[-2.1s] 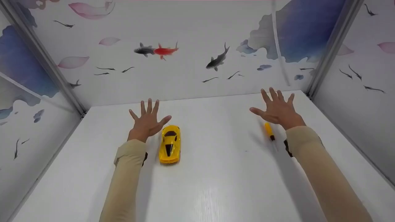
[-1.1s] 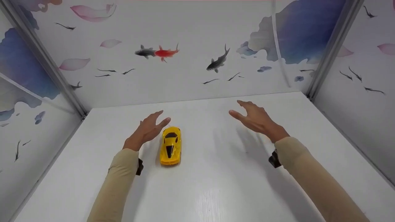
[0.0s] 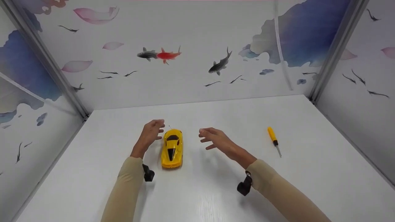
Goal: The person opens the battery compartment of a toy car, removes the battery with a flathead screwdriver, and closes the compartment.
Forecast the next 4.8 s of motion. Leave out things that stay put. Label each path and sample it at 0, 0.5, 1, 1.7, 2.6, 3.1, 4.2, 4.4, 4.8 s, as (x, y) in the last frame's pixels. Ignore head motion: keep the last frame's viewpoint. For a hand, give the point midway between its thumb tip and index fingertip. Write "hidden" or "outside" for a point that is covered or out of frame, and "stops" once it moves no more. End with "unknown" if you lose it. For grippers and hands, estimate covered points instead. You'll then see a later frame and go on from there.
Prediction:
yellow toy car: (172, 149) (172, 149) (172, 148) (171, 153) (182, 145) (190, 141) (204, 133) (209, 132) (211, 130)
left hand: (167, 121) (168, 127) (169, 129) (171, 136) (172, 132) (176, 127) (187, 128) (191, 130) (192, 129)
right hand: (202, 132) (190, 143) (187, 150) (180, 161) (196, 155) (206, 148) (229, 132) (235, 127) (238, 126)

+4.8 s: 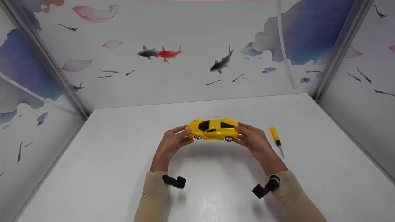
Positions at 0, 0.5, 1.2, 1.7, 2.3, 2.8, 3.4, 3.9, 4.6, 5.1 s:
yellow toy car: (212, 129) (215, 127) (218, 127) (219, 124) (220, 122) stops
left hand: (193, 129) (197, 126) (201, 124) (201, 123) (202, 126) (200, 123) (201, 124) (201, 124) (198, 121) (196, 121)
right hand: (239, 126) (243, 122) (244, 124) (245, 125) (246, 123) (244, 123) (247, 118) stops

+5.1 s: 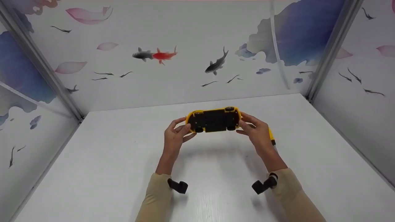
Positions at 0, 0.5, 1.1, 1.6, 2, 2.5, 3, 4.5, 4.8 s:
yellow toy car: (214, 120) (211, 120) (213, 121) (213, 121) (212, 123) (212, 123) (208, 123) (209, 129) (211, 132)
black battery cover: (215, 120) (213, 118) (214, 118) (214, 119) (214, 120) (213, 121) (209, 122) (209, 129) (211, 130)
left hand: (192, 122) (191, 121) (194, 122) (194, 124) (192, 124) (194, 122) (195, 122) (200, 125) (202, 126)
right hand: (242, 118) (240, 117) (241, 117) (240, 118) (239, 118) (237, 121) (230, 126) (223, 129) (223, 130)

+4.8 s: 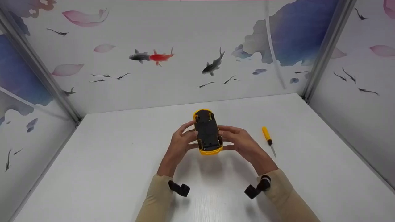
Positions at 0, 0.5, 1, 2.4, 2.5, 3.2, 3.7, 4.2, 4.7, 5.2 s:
yellow toy car: (208, 132) (207, 132) (208, 133) (206, 145) stops
black battery cover: (208, 131) (207, 131) (208, 132) (206, 145) stops
left hand: (199, 126) (200, 127) (200, 128) (200, 140) stops
right hand: (220, 130) (219, 131) (220, 130) (218, 143) (218, 143) (218, 145) (216, 139) (211, 140) stops

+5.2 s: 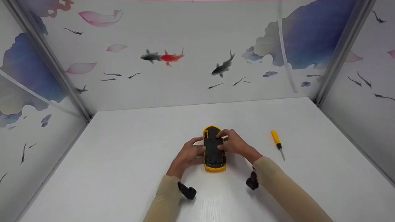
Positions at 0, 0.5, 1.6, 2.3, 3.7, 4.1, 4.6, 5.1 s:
black battery cover: (214, 148) (214, 147) (217, 141) (236, 137) (244, 138) stops
right hand: (220, 142) (220, 141) (226, 134) (243, 129) (251, 132) (251, 132) (251, 132) (261, 129)

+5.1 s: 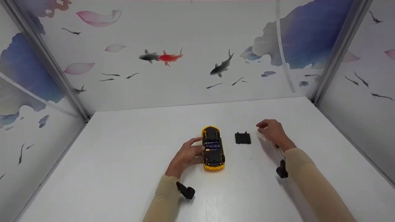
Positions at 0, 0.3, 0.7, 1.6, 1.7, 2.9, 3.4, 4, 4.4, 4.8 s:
yellow-handled screwdriver: (277, 141) (277, 141) (277, 144) (272, 137) (269, 136) (238, 126) (231, 131) (229, 131) (228, 131) (225, 130)
right hand: (260, 128) (268, 128) (274, 131) (272, 126) (268, 123) (247, 118) (240, 122) (237, 122) (235, 123) (229, 123)

